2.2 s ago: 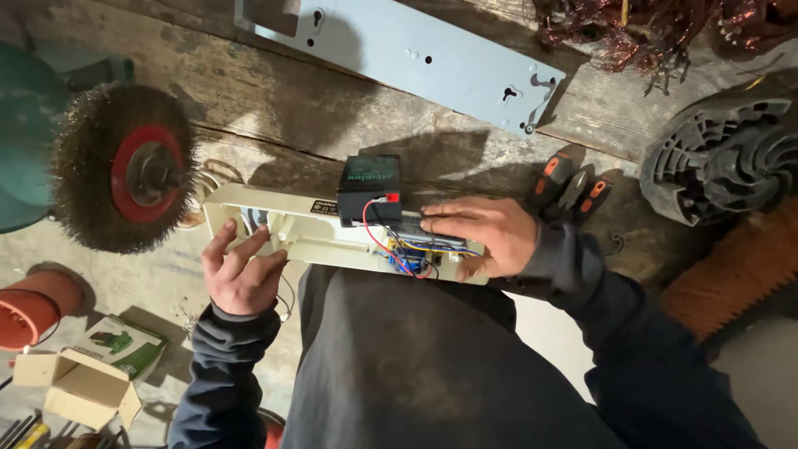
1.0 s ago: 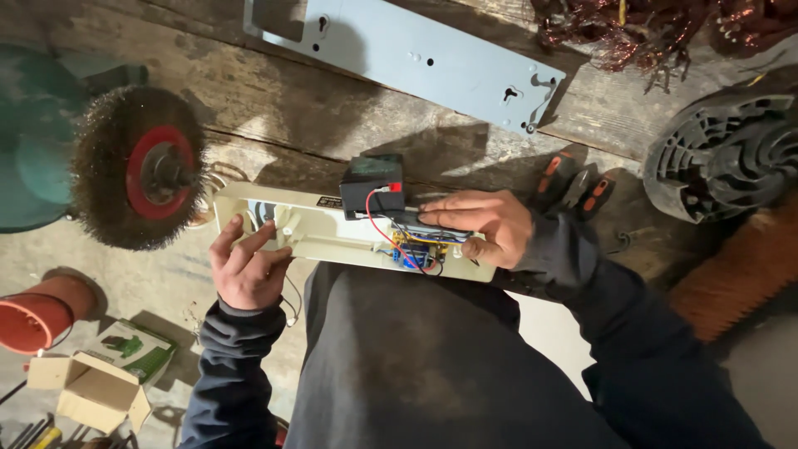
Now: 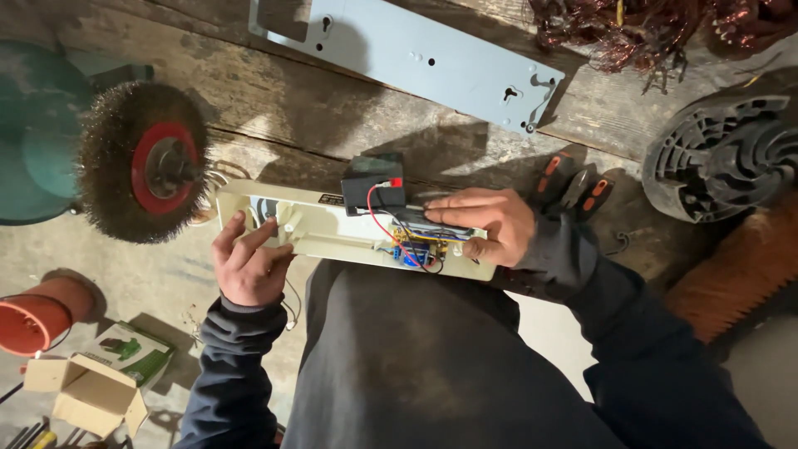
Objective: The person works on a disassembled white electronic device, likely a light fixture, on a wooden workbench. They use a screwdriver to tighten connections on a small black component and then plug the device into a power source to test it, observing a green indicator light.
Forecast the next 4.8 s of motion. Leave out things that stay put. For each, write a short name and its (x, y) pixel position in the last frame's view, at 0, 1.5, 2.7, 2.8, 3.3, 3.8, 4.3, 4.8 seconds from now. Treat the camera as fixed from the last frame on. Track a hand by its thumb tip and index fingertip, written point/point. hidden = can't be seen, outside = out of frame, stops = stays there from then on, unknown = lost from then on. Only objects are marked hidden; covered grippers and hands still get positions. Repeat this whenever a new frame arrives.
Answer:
white plastic fixture housing with circuit board: (355, 233) (352, 233) (351, 274) (351, 262) (334, 247) (337, 246) (338, 245) (333, 255)
black battery with red lead: (374, 185) (374, 185) (374, 185) (374, 185) (374, 185) (374, 185) (374, 185) (395, 181)
left hand: (286, 249)/(286, 247) (291, 249)/(284, 246) (351, 266)/(333, 220) (356, 269)/(338, 226) (375, 284)/(369, 250) (376, 279)/(362, 268) (376, 281)/(363, 269) (347, 284)/(351, 270)
right hand: (458, 255)/(434, 211) (464, 247)/(435, 207) (483, 244)/(486, 232) (467, 251)/(467, 236) (409, 274)/(414, 263) (425, 274)/(422, 269) (445, 279)/(452, 276) (364, 243)/(359, 180)

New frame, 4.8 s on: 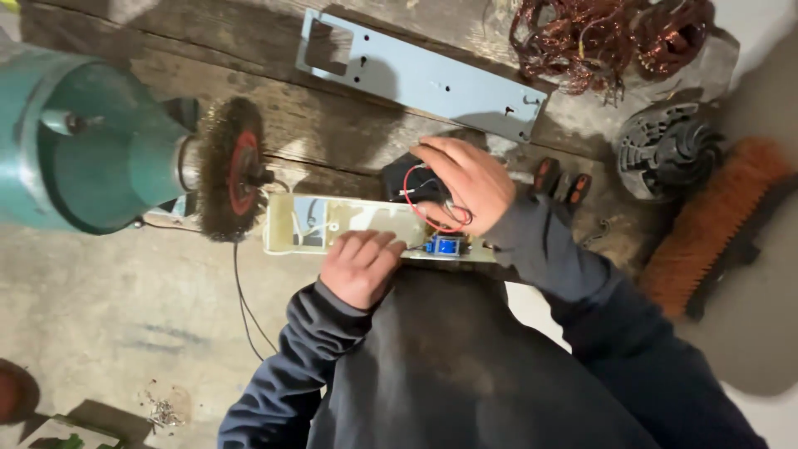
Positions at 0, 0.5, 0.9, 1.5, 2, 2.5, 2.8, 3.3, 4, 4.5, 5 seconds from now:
white plastic fixture housing with circuit board: (384, 229) (394, 245) (397, 236) (407, 209) stops
black battery with red lead: (414, 178) (528, 191) (547, 303) (435, 283) (428, 279) (439, 286) (439, 285) (454, 289) (438, 284) (426, 276) (434, 276)
black and orange screwdriver: (544, 182) (544, 182) (544, 182) (544, 182) (544, 182) (544, 182) (544, 182) (544, 182) (544, 182) (530, 184) (559, 300)
left hand: (394, 260)/(401, 242) (361, 268)/(366, 203) (369, 252)/(380, 199) (369, 268)/(381, 234) (412, 305)/(411, 262) (436, 285)/(442, 269) (453, 266)/(455, 257) (462, 304)/(463, 297) (406, 262)/(417, 259) (390, 258)/(407, 258) (429, 303)/(441, 268)
right hand: (419, 208)/(417, 149) (532, 234)/(588, 169) (559, 331)/(599, 295) (434, 306)/(442, 269) (454, 314)/(464, 277) (465, 319)/(472, 306) (449, 301)/(456, 289) (472, 288)/(477, 269) (543, 222)/(562, 201) (531, 180)/(550, 168) (563, 310)/(604, 296)

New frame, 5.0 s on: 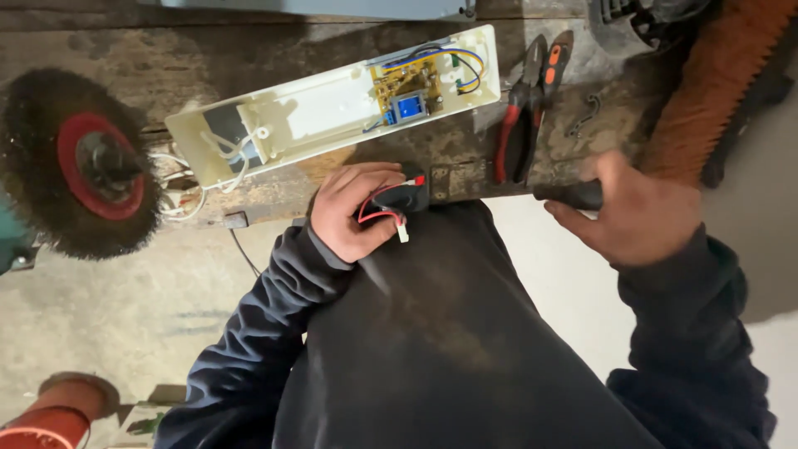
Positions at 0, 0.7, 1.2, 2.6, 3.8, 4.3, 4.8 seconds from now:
black battery with red lead: (399, 193) (401, 201) (398, 202) (399, 205) (400, 208) (397, 205) (389, 210)
black and orange screwdriver: (555, 193) (526, 216) (589, 122) hidden hidden hidden hidden
black and orange flat screwdriver: (549, 85) (549, 85) (549, 85) (621, 126) (534, 211) (490, 251) (534, 219)
right hand: (553, 199)/(600, 171) (557, 220)/(572, 196) (647, 128)/(638, 132) (628, 120)/(645, 104) (620, 212)/(632, 208) (508, 296)/(515, 286) (594, 231)/(609, 218)

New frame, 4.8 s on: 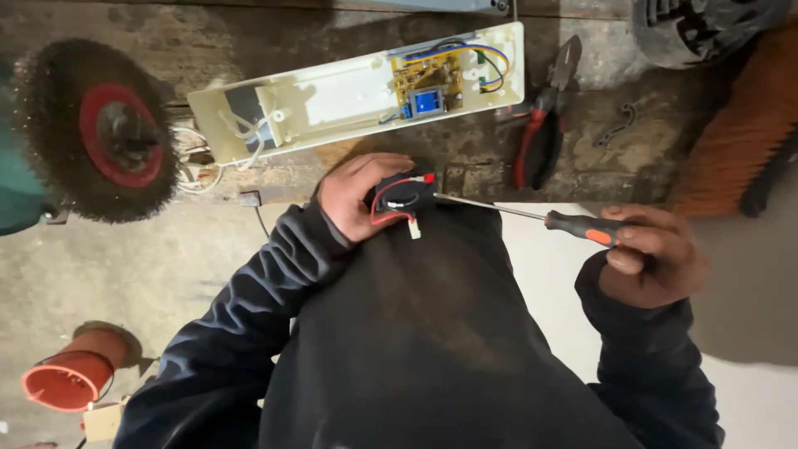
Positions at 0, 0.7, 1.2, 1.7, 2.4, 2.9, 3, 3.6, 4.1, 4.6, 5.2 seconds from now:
black and orange flat screwdriver: (552, 221) (546, 207) (504, 219) (565, 220) (564, 301) (529, 254) (525, 253) (510, 259) (470, 265) (462, 278) (473, 291)
left hand: (404, 215)/(405, 167) (403, 215)/(405, 166) (398, 220)/(403, 169) (409, 210)/(391, 155) (413, 214)/(407, 156) (403, 224)/(403, 155) (406, 222)/(403, 145) (411, 229)/(412, 153) (410, 226)/(410, 152) (410, 228)/(416, 155) (402, 217)/(401, 141)
right hand: (615, 240)/(633, 229) (592, 228)/(557, 207) (539, 235)/(520, 216) (600, 243)/(612, 219) (597, 316)/(564, 276) (549, 280)/(526, 249) (548, 280)/(523, 249) (525, 291)/(503, 251) (485, 315)/(458, 260) (480, 334)/(460, 280) (502, 344)/(468, 291)

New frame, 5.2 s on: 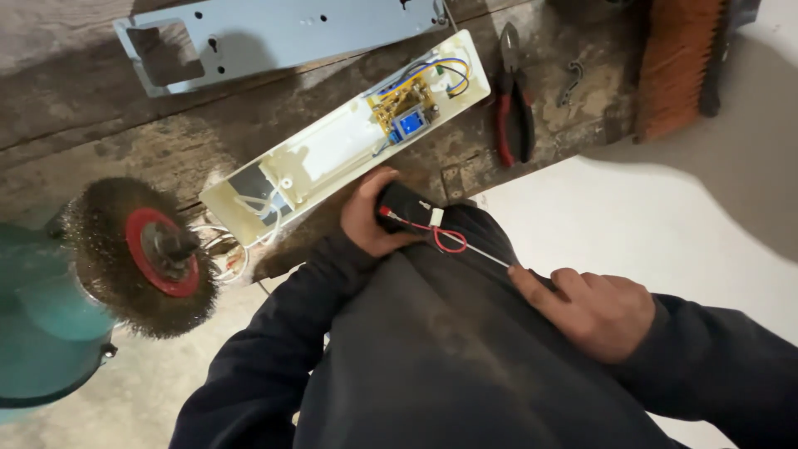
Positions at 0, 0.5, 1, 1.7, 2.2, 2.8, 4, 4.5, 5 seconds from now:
black and orange flat screwdriver: (515, 268) (518, 266) (517, 262) (513, 259) (511, 254) (522, 260) (527, 233) (496, 243) (504, 258)
right hand: (562, 301)/(512, 269) (556, 293)/(516, 265) (545, 286)/(518, 263) (530, 287)/(514, 260) (526, 276)/(515, 255) (542, 274)/(527, 261) (560, 249)/(522, 233) (542, 270)/(493, 244) (557, 286)/(501, 254)

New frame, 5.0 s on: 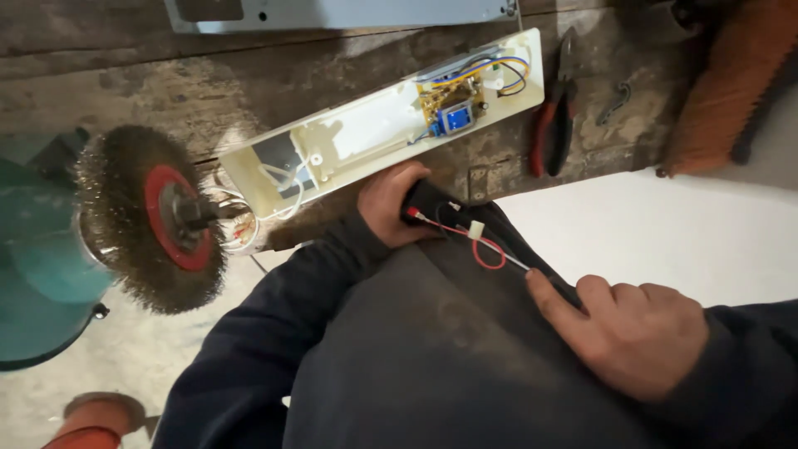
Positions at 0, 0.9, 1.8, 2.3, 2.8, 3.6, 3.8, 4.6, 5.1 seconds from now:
black battery with red lead: (430, 206) (410, 205) (437, 205) (451, 210) (450, 206) (438, 200) (438, 198) (424, 208) (441, 212)
black and orange flat screwdriver: (534, 272) (519, 250) (514, 241) (506, 237) (543, 230) (492, 203) (509, 197) (504, 178) (529, 184)
small black battery cover: hidden hidden (428, 203) (438, 205) (450, 206) (469, 202) (481, 205) (476, 174) (483, 179)
left hand: (435, 233)/(423, 171) (423, 227)/(407, 175) (441, 237)/(434, 182) (464, 230)/(459, 187) (454, 237)/(449, 179) (426, 232)/(420, 183) (421, 230)/(400, 172) (421, 232)/(397, 191) (443, 240)/(433, 213)
right hand: (583, 311)/(531, 268) (553, 271)/(524, 251) (530, 262)/(515, 236) (515, 257)/(504, 231) (549, 245)/(545, 223) (466, 223)/(472, 194) (485, 225)/(487, 193) (489, 192)/(495, 162) (494, 201)/(494, 169)

